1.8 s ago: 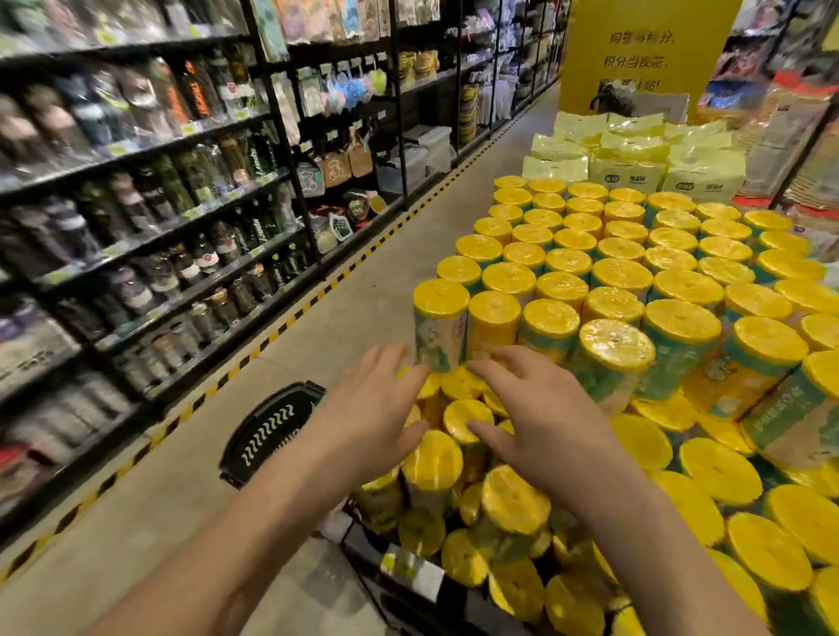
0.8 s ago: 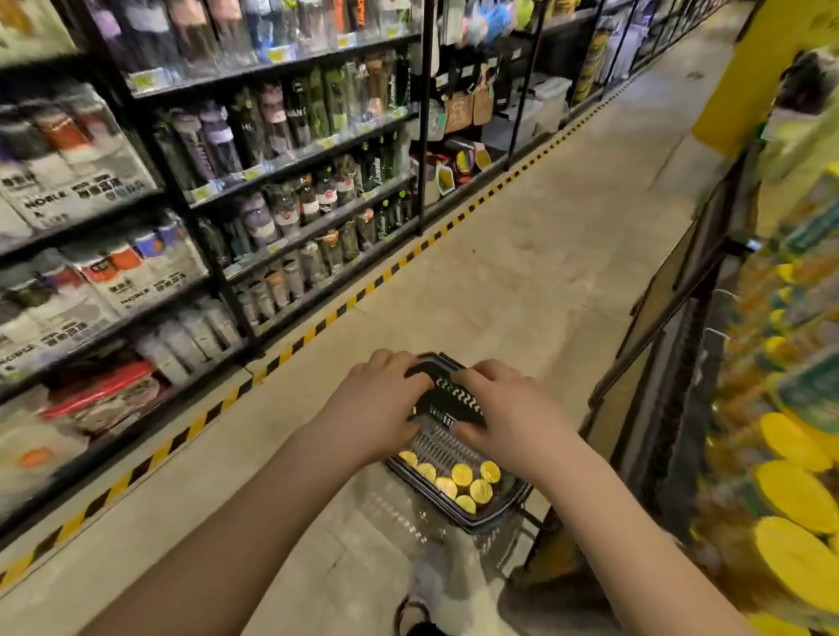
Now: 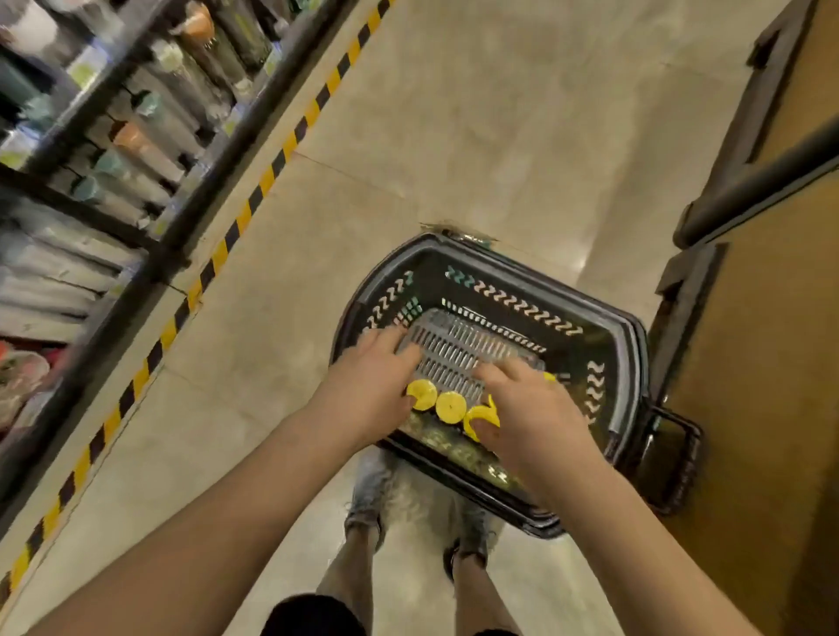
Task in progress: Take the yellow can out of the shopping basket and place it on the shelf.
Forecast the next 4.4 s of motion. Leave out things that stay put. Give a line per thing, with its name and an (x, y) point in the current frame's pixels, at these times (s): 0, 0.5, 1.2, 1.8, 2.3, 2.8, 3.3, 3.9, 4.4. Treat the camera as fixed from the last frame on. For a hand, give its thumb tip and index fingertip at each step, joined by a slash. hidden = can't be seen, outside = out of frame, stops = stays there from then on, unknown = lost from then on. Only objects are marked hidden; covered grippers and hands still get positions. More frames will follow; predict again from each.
yellow can with teal band: hidden (397, 381) (413, 360) (428, 342) hidden hidden hidden hidden hidden
yellow can with teal band: (421, 395) (421, 395) (432, 376) (474, 344) hidden hidden hidden hidden hidden
left hand: (410, 391)/(417, 348) (395, 392)/(400, 366) (398, 383)/(405, 364) (427, 364)/(423, 315) unknown
right hand: (471, 415)/(470, 365) (434, 415)/(422, 374) (429, 396)/(438, 357) (464, 367)/(481, 315) unknown

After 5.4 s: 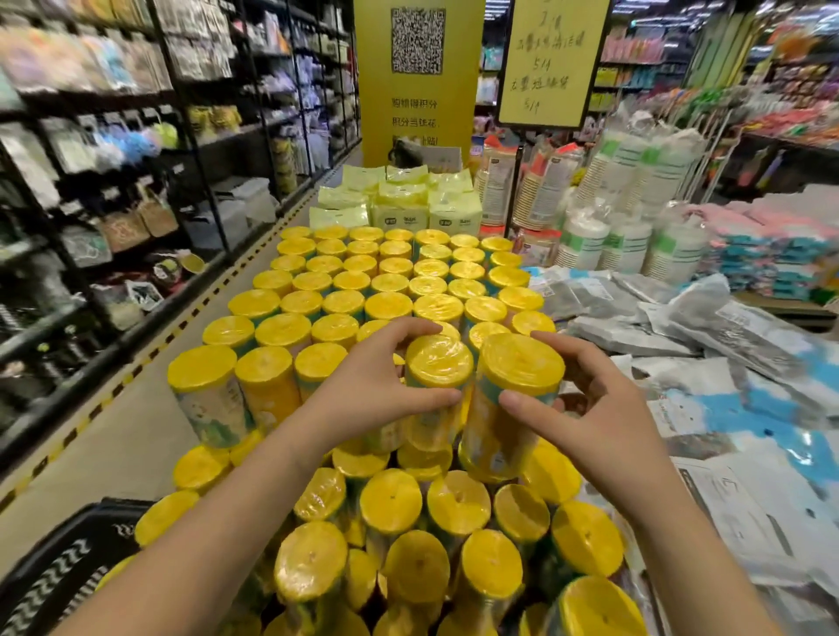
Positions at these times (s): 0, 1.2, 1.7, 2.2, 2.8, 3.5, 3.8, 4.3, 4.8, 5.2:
yellow can with teal band: (509, 405) (515, 399) (493, 391) (486, 385) (488, 396) stops
left hand: (462, 396)/(444, 324) (460, 405)/(453, 362) (499, 461)/(477, 412) (497, 457)/(472, 401) (485, 450)/(473, 394) outside outside outside outside outside
right hand: (509, 406)/(531, 336) (504, 400)/(534, 335) (481, 405)/(501, 370) (489, 402)/(496, 376) (499, 413)/(499, 360) outside/(29, 559) outside outside outside (5, 565)/(36, 528)

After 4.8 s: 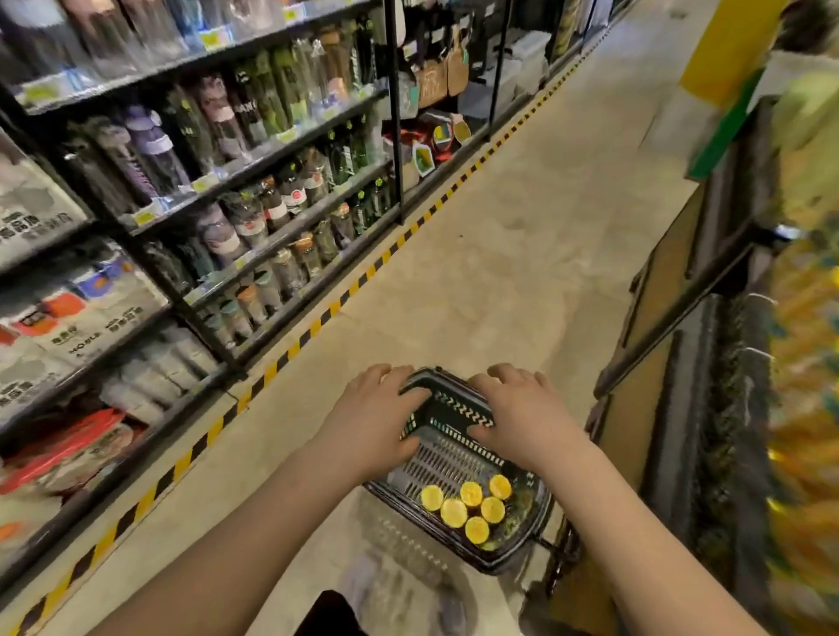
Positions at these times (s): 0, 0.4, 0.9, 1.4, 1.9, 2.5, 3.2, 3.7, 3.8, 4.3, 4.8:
yellow can with orange label: (431, 497) (431, 497) (431, 497) (431, 497) (438, 501) (455, 389) (613, 221) outside outside hidden outside
yellow can with orange label: (471, 493) (471, 493) (471, 493) (471, 493) (472, 481) (492, 404) (736, 272) outside hidden hidden hidden
left hand: (422, 434)/(431, 384) (434, 437)/(448, 407) (436, 485)/(444, 464) (433, 490)/(443, 470) (432, 509)/(442, 488) (455, 402)/(458, 371) (633, 185)/(655, 145) outside outside unknown
right hand: (465, 423)/(470, 375) (481, 447)/(490, 418) (470, 500)/(476, 480) (475, 507)/(468, 476) (474, 493)/(478, 469) (488, 418)/(500, 384) (780, 235)/outside unknown

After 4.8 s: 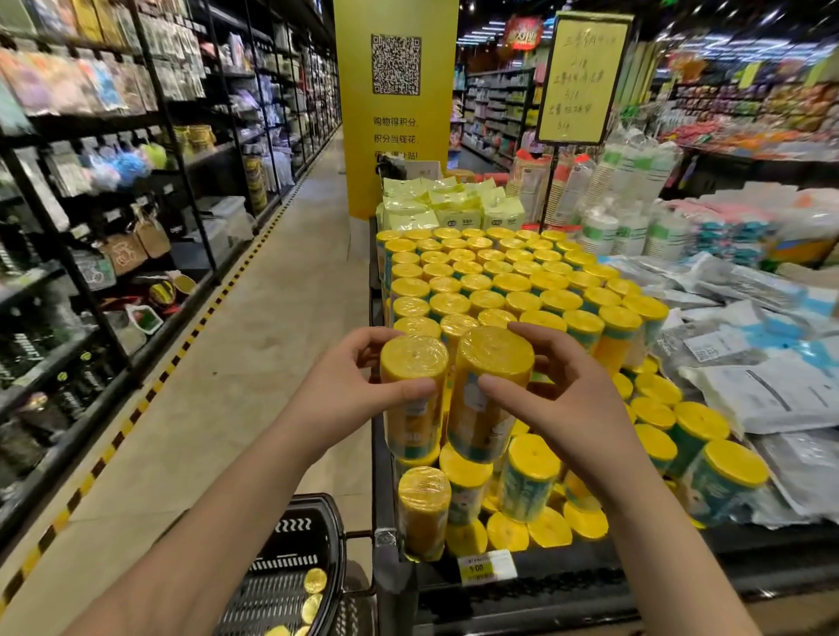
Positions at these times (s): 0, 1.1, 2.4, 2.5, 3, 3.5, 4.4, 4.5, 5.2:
yellow can with orange label: (488, 393) (504, 401) (455, 373) stops
left hand: (430, 388)/(406, 338) (431, 384)/(401, 340) (481, 431)/(438, 385) (482, 433)/(441, 387) (418, 451)/(417, 393) (263, 535)/(270, 469) (187, 561)/(202, 525) (206, 578)/(220, 543) outside/(284, 627)
right hand: (489, 381)/(510, 321) (503, 394)/(528, 342) (446, 369)/(467, 341) (449, 371)/(466, 339) (441, 431)/(441, 385) (280, 522)/(275, 465) (232, 543)/(244, 515) (248, 563)/(258, 537) (297, 618)/(298, 591)

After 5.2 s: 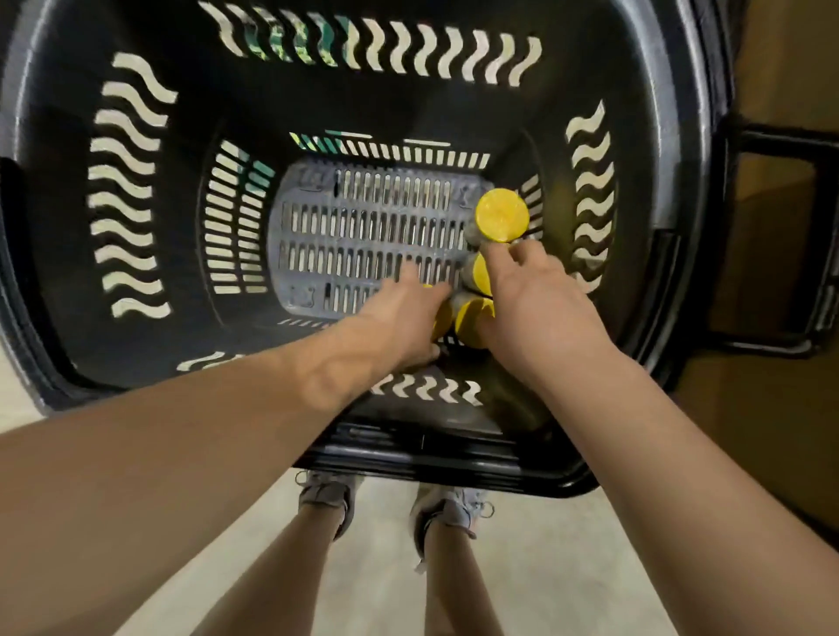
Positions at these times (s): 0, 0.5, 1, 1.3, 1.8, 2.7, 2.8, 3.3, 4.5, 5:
yellow can with teal and white label: (439, 316) (426, 296) (334, 226) (176, 71) hidden hidden hidden hidden hidden hidden
yellow can with teal band: (498, 216) (494, 212) (477, 217) (438, 110) hidden hidden hidden hidden hidden hidden
left hand: (430, 345)/(442, 291) (422, 319)/(432, 258) (349, 268)/(354, 184) (201, 169)/outside unknown
right hand: (494, 308)/(490, 246) (493, 251)/(502, 193) (466, 222)/(497, 172) (414, 130)/outside unknown

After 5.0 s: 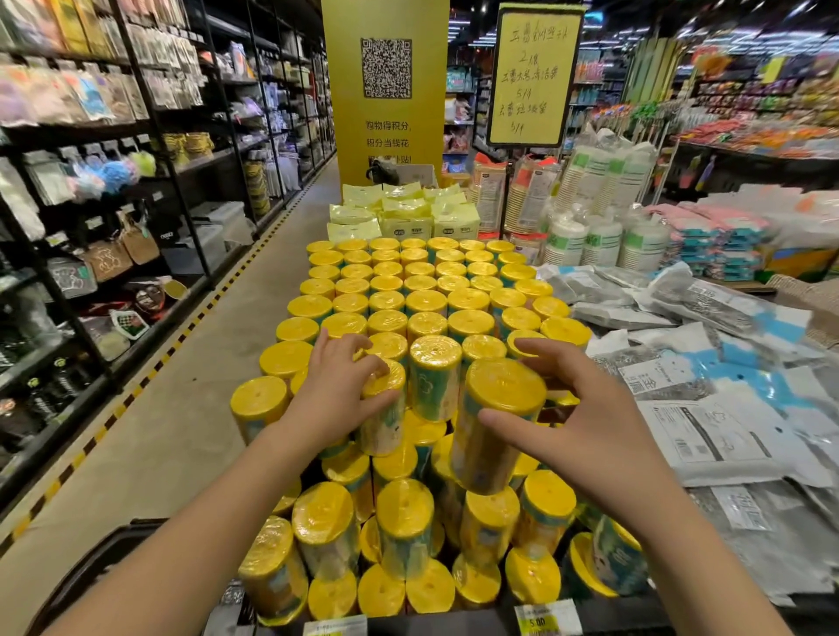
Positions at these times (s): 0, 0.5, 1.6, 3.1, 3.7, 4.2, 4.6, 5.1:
yellow can with teal and white label: (380, 405) (388, 390) (378, 404) (378, 404) hidden hidden hidden hidden
yellow can with teal band: (496, 424) (467, 400) (435, 393) (344, 476) hidden hidden hidden hidden
left hand: (400, 391)/(389, 368) (407, 393)/(400, 360) (439, 468)/(407, 427) (8, 551)/outside outside (56, 556)/(73, 512) (143, 623)/(161, 587) outside/(193, 624)
right hand: (488, 422)/(515, 339) (453, 396)/(475, 329) (415, 403)/(433, 374) (11, 559)/(14, 455) outside (90, 534)/(112, 498) (191, 606)/(198, 578) outside/(229, 631)

